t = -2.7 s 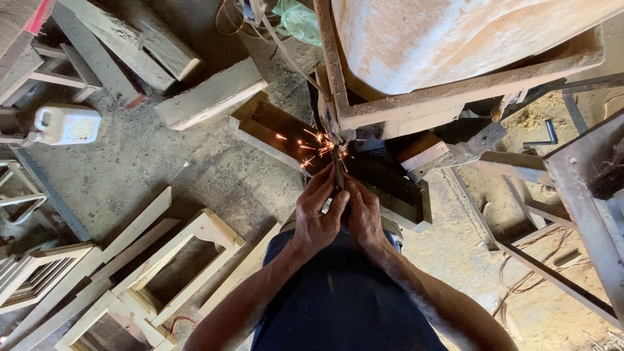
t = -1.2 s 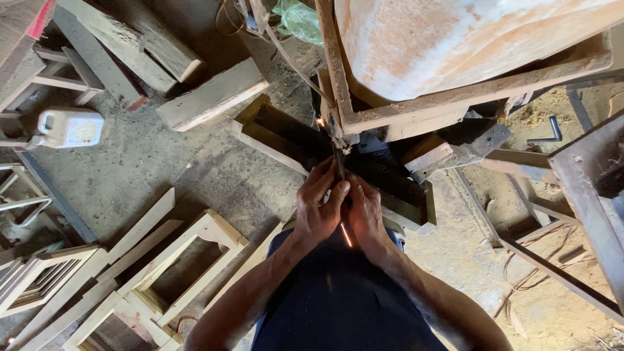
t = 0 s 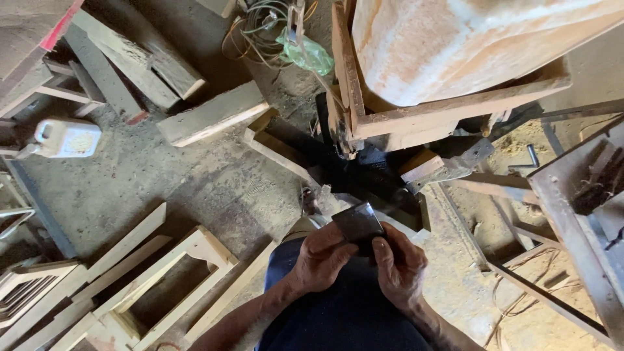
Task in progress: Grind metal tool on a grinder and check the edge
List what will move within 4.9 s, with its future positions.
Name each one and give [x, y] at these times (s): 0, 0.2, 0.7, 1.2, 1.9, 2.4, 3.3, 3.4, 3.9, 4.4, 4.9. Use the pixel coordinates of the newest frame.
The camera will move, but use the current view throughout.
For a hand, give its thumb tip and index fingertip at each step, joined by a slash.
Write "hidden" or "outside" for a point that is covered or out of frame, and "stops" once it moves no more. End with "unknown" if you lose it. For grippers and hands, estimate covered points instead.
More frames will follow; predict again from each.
flat dark metal blade: [359, 224] [356, 223] [337, 174] [340, 181] [338, 177] [341, 175] [339, 171] [338, 171] [336, 169] stops
left hand: [355, 247]/[364, 241] [351, 249]/[363, 240] [344, 194]/[340, 172] [347, 196]/[339, 173] [348, 192]/[338, 172] [350, 191]/[343, 174] [344, 186]/[337, 166] [342, 187]/[334, 168] [344, 185]/[337, 165] [337, 184]/[331, 165] [341, 185]/[338, 167]
right hand: [379, 244]/[384, 227] [377, 242]/[378, 221] [348, 203]/[346, 178] [346, 206]/[348, 181] [343, 201]/[347, 181] [345, 199]/[346, 184] [345, 196]/[349, 178] [344, 196]/[349, 179] [343, 196]/[346, 179] stops

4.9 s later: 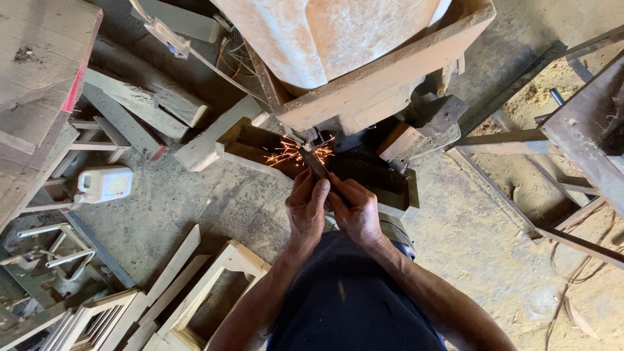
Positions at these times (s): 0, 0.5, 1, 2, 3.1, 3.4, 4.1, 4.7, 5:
flat dark metal blade: [316, 166] [316, 167] [317, 166] [321, 168] [325, 166] [323, 164] [321, 164] [324, 210] [317, 189]
left hand: [325, 180]/[320, 162] [327, 181]/[323, 167] [331, 181]/[330, 172] [332, 183]/[334, 178] [331, 177]/[332, 168] [328, 176]/[329, 165] [331, 181]/[329, 174] [326, 234]/[331, 228] [321, 211]/[321, 217]
right hand: [328, 190]/[329, 175] [330, 192]/[330, 177] [331, 191]/[331, 175] [333, 192]/[334, 177] [334, 188]/[337, 173] [332, 185]/[331, 177] [334, 191]/[334, 180] [340, 231]/[343, 220] [332, 216]/[335, 199]

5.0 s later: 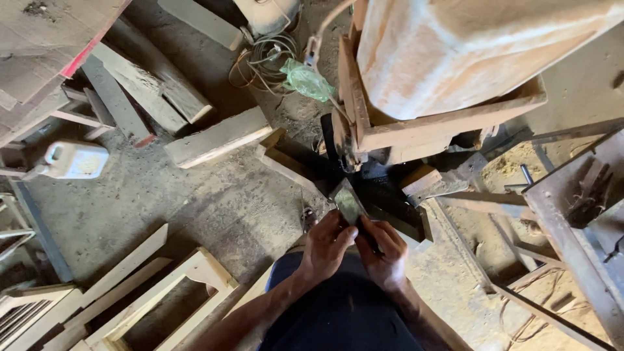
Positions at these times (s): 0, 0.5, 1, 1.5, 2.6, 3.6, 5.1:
flat dark metal blade: [349, 206] [351, 188] stops
left hand: [353, 227]/[350, 232] [357, 208]/[352, 185] [360, 207]/[351, 183] [356, 203]/[351, 179] [356, 213]/[349, 187] [357, 205]/[351, 181] [359, 210]/[353, 183]
right hand: [356, 234]/[363, 219] [359, 216]/[360, 204] [355, 212]/[357, 202] [353, 211]/[355, 206] [355, 216]/[356, 211] stops

